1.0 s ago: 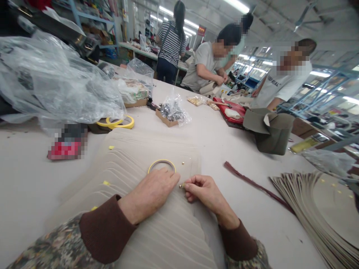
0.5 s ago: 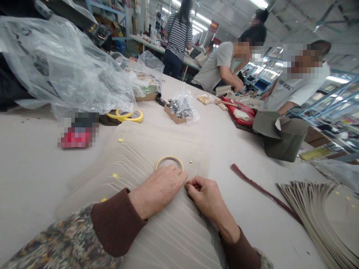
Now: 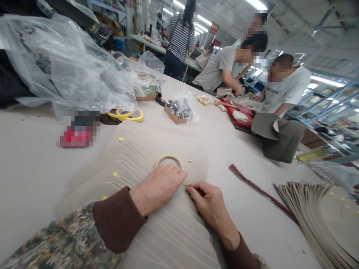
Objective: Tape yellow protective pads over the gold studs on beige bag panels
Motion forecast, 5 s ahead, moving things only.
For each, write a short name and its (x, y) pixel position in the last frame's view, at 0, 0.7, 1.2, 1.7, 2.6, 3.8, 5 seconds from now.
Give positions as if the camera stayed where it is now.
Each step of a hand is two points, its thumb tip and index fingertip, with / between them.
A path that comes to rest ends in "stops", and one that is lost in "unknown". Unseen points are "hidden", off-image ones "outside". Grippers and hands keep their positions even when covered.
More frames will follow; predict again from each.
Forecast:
yellow tape roll: (169, 167) (169, 166) (169, 167) (167, 167) (176, 166) (179, 160) (169, 163)
left hand: (178, 181)/(179, 185) (179, 180)/(180, 184) (178, 180)/(179, 184) (177, 180)/(179, 184) (183, 176)/(194, 170) (186, 173)/(189, 179) (176, 175)/(180, 179)
right hand: (190, 189)/(188, 191) (190, 183)/(189, 190) (189, 183)/(188, 190) (189, 187)/(188, 191) (194, 179)/(190, 183) (195, 169)/(194, 172) (193, 170)/(190, 172)

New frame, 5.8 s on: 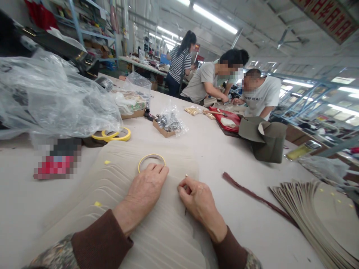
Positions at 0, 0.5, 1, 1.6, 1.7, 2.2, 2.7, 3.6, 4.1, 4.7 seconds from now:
yellow tape roll: (151, 166) (161, 175) (164, 181) (166, 183) (161, 177) (160, 180) (160, 180) (163, 179) (168, 185) (166, 183)
small yellow tape piece: (178, 195) (177, 206) (177, 206) (177, 206) (177, 206) hidden hidden hidden hidden hidden
small yellow tape piece: hidden hidden hidden (188, 180) (188, 180) (186, 200) hidden hidden (185, 212) (185, 212)
left hand: (160, 177)/(165, 177) (170, 184)/(178, 178) (172, 193)/(179, 183) (175, 191)/(177, 198) (172, 191)/(173, 196) (169, 194)/(171, 198) (167, 194)/(171, 198) (171, 193)/(174, 198) (178, 198)/(187, 184) (174, 194)/(177, 203)
right hand: (184, 188)/(179, 190) (189, 185)/(184, 184) (181, 190)/(177, 192) (188, 179)/(188, 184) (188, 179)/(188, 182) (187, 196)/(189, 201) (187, 201)/(183, 207) (185, 204)/(186, 214) (187, 198)/(182, 195) (187, 197)/(184, 201)

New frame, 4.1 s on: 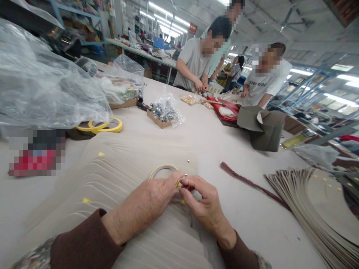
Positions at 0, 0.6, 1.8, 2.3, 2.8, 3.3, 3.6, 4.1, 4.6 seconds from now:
yellow tape roll: (164, 177) (162, 175) (158, 173) (160, 162) (161, 155) (171, 166) (170, 167) (172, 171) (168, 173)
small yellow tape piece: hidden hidden (184, 177) (185, 182) (186, 189) (187, 198) stops
left hand: (174, 190)/(184, 176) (171, 186)/(174, 195) (168, 185)/(171, 189) (169, 171)/(173, 174) (168, 167)/(172, 169) (179, 178)/(187, 168) (179, 178)/(180, 182) (181, 182)/(182, 188) (177, 186)/(179, 190)
right hand: (184, 190)/(179, 187) (185, 189)/(181, 193) (191, 174)/(190, 175) (186, 175)/(182, 178) (186, 192)/(183, 198) (190, 178)/(184, 174) (190, 179)/(184, 180) (190, 174)/(190, 178) (192, 182)/(191, 186)

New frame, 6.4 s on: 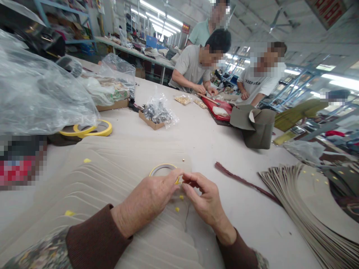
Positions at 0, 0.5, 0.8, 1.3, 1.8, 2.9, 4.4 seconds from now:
yellow tape roll: (164, 176) (161, 173) (160, 171) (156, 170) (150, 158) (154, 171) (161, 171)
left hand: (175, 185)/(183, 174) (172, 181)/(174, 186) (173, 180)/(173, 186) (167, 182)/(170, 187) (160, 168)/(164, 170) (167, 183)/(167, 187) (169, 185)/(176, 179)
right hand: (186, 186)/(181, 179) (182, 182)/(178, 185) (185, 172)/(185, 176) (182, 171)/(181, 172) (182, 170)/(180, 174) (181, 173)/(183, 170) (181, 182)/(175, 186)

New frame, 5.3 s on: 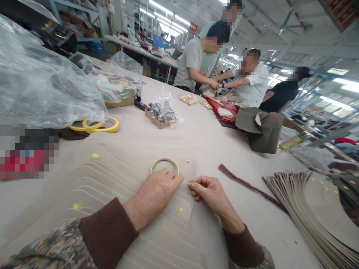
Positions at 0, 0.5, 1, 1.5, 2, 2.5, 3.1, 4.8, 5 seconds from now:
left hand: (175, 184)/(175, 188) (174, 183)/(176, 187) (176, 184)/(176, 190) (179, 183)/(187, 168) (177, 181)/(177, 184) (173, 179)/(174, 183) (170, 179)/(173, 183) unknown
right hand: (189, 184)/(190, 188) (191, 182)/(192, 179) (189, 181)/(186, 185) (190, 182)/(186, 177) (189, 183)/(183, 184) (192, 171)/(191, 176) (189, 172)/(190, 173) (185, 184)/(179, 183) (182, 182)/(178, 183)

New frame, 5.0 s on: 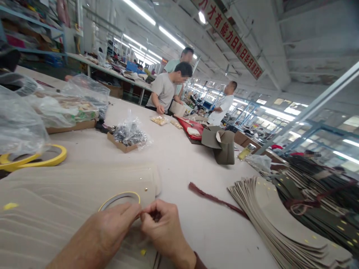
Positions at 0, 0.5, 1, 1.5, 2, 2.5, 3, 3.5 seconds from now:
small yellow tape piece: hidden (148, 210) (144, 222) (142, 220) hidden hidden hidden hidden
left hand: (131, 216)/(137, 224) (131, 215)/(131, 221) (125, 222)/(128, 229) (126, 223)/(127, 230) (127, 221)/(128, 227) (133, 215)/(145, 199) (136, 217)/(140, 214) (133, 207)/(134, 213)
right hand: (146, 213)/(142, 216) (149, 210)/(150, 212) (148, 223)/(148, 230) (147, 220)/(144, 223) (146, 222)/(142, 226) (149, 215)/(146, 222) (147, 214)/(140, 219) (147, 197)/(150, 202)

